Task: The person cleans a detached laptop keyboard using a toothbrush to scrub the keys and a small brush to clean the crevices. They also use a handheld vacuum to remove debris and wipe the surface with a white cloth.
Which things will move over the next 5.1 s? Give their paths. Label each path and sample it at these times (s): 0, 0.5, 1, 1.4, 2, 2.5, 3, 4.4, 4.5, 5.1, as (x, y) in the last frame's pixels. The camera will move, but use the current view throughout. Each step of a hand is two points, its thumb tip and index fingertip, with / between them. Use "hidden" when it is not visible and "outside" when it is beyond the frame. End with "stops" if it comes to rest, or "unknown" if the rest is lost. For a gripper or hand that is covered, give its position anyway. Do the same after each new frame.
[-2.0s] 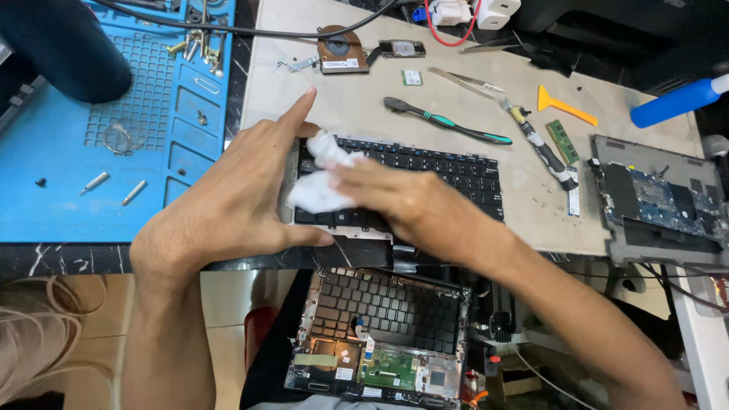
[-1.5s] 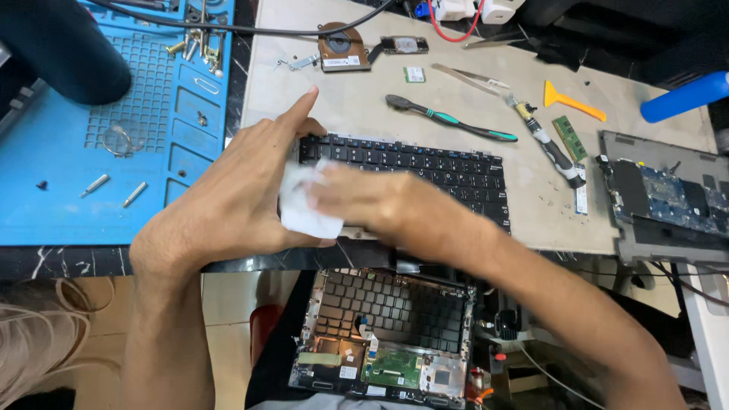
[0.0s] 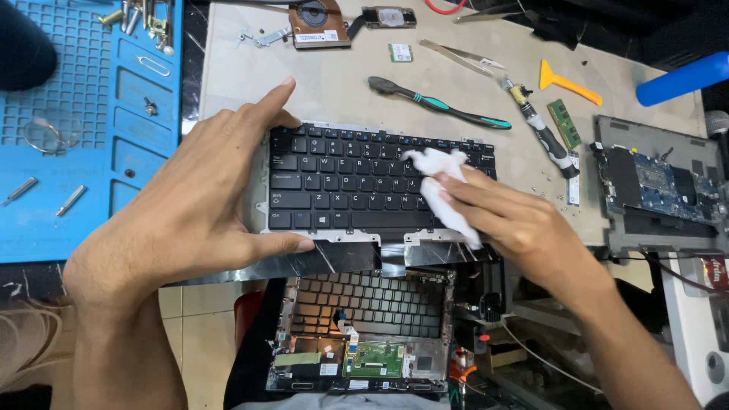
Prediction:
white cloth: (442, 189) (275, 198) (486, 170) (288, 168) (472, 154) (325, 182) (397, 161) (460, 183) (429, 193) (465, 156)
left hand: (317, 253)/(290, 84) (309, 236)/(297, 88) (311, 251)/(292, 84) (317, 251)/(294, 87) (316, 255)/(293, 95) (314, 250)/(292, 96) (319, 252)/(294, 100) (314, 251)/(292, 99) (315, 252)/(290, 96) (317, 248)/(271, 80)
right hand: (485, 210)/(439, 199) (325, 217)/(290, 203) (501, 202)/(478, 184) (325, 184)/(295, 168) (508, 189)/(467, 165) (371, 198)/(327, 180) (435, 177)/(396, 167) (483, 205)/(459, 190) (448, 222)/(433, 198) (502, 182)/(459, 167)

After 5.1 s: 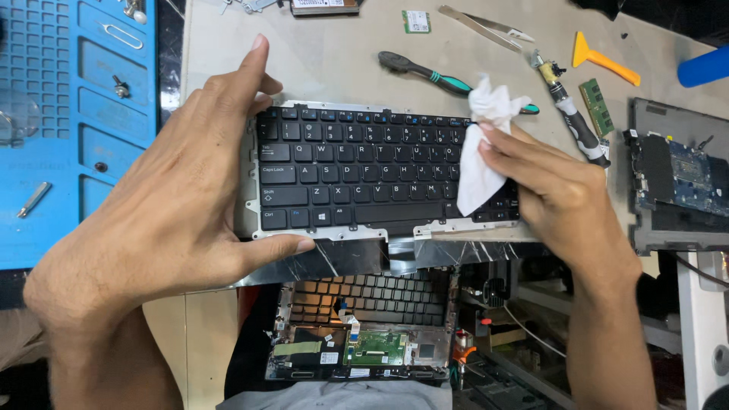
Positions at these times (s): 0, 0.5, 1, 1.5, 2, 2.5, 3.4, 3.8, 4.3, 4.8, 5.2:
white cloth: (485, 141) (292, 168) (478, 161) (286, 167) (498, 162) (486, 165) (335, 135) (299, 175) (394, 171) (489, 160) (346, 172)
left hand: (315, 243)/(263, 43) (319, 244)/(279, 58) (307, 246)/(294, 62) (303, 240)/(290, 66) (306, 250)/(289, 66) (304, 249)/(287, 67) (308, 251)/(287, 72) (308, 249)/(288, 70) (304, 252)/(288, 71) (305, 250)/(282, 72) (301, 251)/(280, 68)
right hand: (524, 171)/(478, 154) (325, 192)/(294, 171) (510, 171)/(470, 161) (320, 187)/(288, 168) (520, 197)/(486, 172) (513, 193)/(487, 172) (369, 165)/(327, 142) (340, 174)/(295, 171) (416, 205)/(381, 187) (488, 195)/(471, 174) (363, 205)/(341, 180)

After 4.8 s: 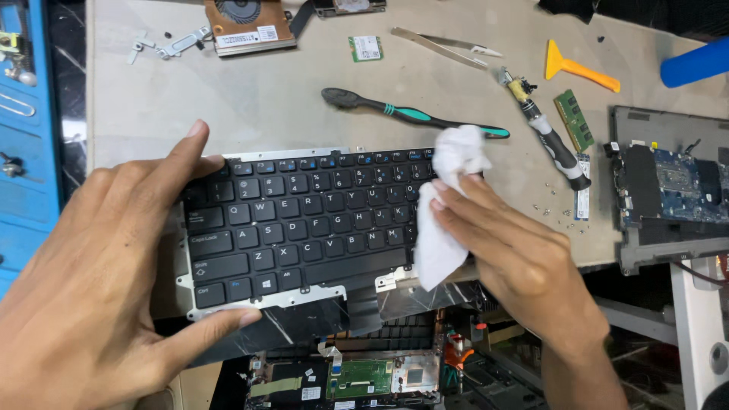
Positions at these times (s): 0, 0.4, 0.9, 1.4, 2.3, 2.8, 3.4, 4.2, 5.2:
white cloth: (447, 205) (286, 229) (478, 210) (397, 240) (587, 73) (591, 58) stops
black laptop keyboard: (330, 225) (333, 223) (337, 222) (337, 216) (338, 212) (335, 214) (339, 205) (343, 216) (349, 225)
gray and black precision screwdriver: (547, 134) (547, 134) (547, 134) (547, 134) (547, 134) (551, 126) (625, 136) (521, 148) (470, 122)
small silver metal bracket: (503, 76) (503, 76) (503, 76) (503, 76) (503, 76) (503, 76) (458, 93) (398, 115) (346, 184)
left hand: (250, 316)/(201, 125) (247, 318)/(194, 124) (248, 322)/(199, 127) (249, 318)/(201, 124) (244, 322)/(217, 136) (244, 318)/(238, 135) (244, 307)/(238, 108) (249, 326)/(219, 122) (329, 224)/(303, 178)
right hand: (455, 230)/(433, 212) (318, 254)/(282, 239) (502, 225)/(476, 212) (411, 271)/(394, 258) (614, 103)/(598, 78) (557, 147)/(568, 138) (621, 147)/(638, 138) (526, 153)/(558, 127) (498, 97)/(523, 85)

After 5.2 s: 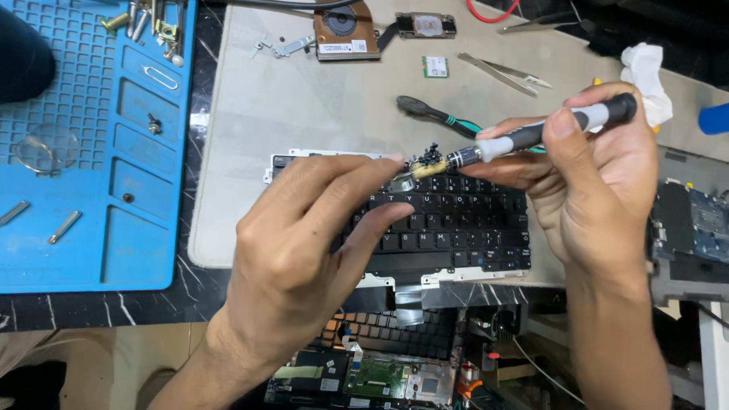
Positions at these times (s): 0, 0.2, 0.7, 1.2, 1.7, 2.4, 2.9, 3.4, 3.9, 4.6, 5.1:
black laptop keyboard: (401, 221) (401, 221) (401, 221) (401, 221) (398, 214) (390, 212) stops
gray and black precision screwdriver: (526, 137) (534, 153) (591, 154) (582, 154) (446, 124) (406, 99) (401, 107) (400, 108) (343, 98) (317, 95) (312, 100)
small silver metal bracket: (402, 182) (424, 190) (379, 124) (350, 81) stops
left hand: (405, 205)/(392, 163) (407, 201)/(415, 191) (325, 107)/(340, 105) (340, 91)/(340, 61) (271, 175)/(264, 107) (269, 179)/(269, 104) (269, 180)/(276, 105) (272, 180)/(270, 101) (273, 180)/(266, 101) (272, 181)/(263, 104) (269, 183)/(262, 106)
right hand: (555, 117)/(576, 110) (564, 134)/(578, 133) (621, 139)/(643, 142) (608, 139)/(640, 137) (444, 107)/(494, 87) (406, 88)/(452, 70) (401, 101)/(444, 80) (401, 100)/(443, 80) (300, 73)/(357, 66) (297, 89)/(278, 63) (307, 86)/(271, 61)

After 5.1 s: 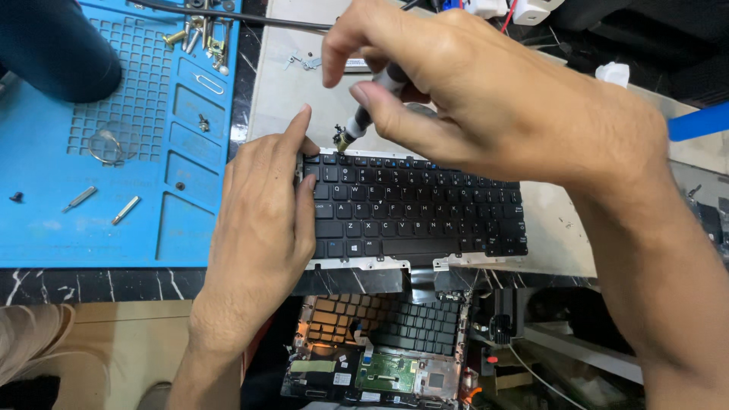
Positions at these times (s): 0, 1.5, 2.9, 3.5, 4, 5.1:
black laptop keyboard: (408, 210) (409, 211) (426, 214) stops
gray and black precision screwdriver: (369, 105) (388, 98) (514, 169) (532, 158) (660, 154) (678, 265)
left hand: (308, 181)/(308, 115) (309, 179)/(312, 117) (418, 191)/(408, 174) (389, 141)/(379, 140) (436, 205)/(463, 186) (517, 229)/(563, 213)
right hand: (363, 96)/(335, 76) (423, 119)/(372, 67) (559, 160)/(565, 153) (575, 155)/(580, 156) (704, 161)/(707, 168) (713, 298)/(701, 296)

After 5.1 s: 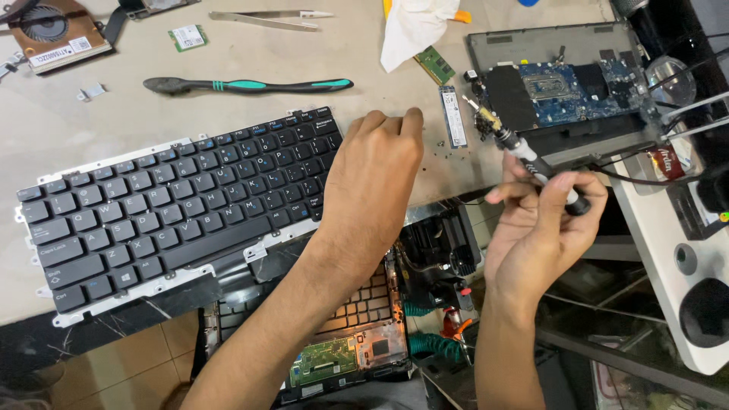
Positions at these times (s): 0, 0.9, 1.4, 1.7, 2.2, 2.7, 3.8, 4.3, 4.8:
black laptop keyboard: (196, 210) (196, 210) (196, 210) (196, 210) (196, 210) (196, 210) (182, 205) stops
gray and black precision screwdriver: (526, 154) (486, 144) (483, 150) (495, 145) (495, 142) (491, 128) (233, 81) stops
left hand: (377, 174)/(409, 140) (425, 171)/(424, 149) (411, 161)/(425, 148) (415, 155)/(439, 115) (418, 137)/(436, 111) (417, 121)/(431, 93) (121, 191)/(110, 143) (117, 185)/(102, 143) (119, 183)/(112, 149)
right hand: (562, 179)/(560, 180) (524, 170)/(511, 173) (518, 176)/(504, 180) (531, 170)/(518, 173) (529, 157)/(517, 160) (529, 149)/(517, 151) (236, 51)/(269, 37) (231, 44)/(260, 30) (231, 48)/(261, 35)

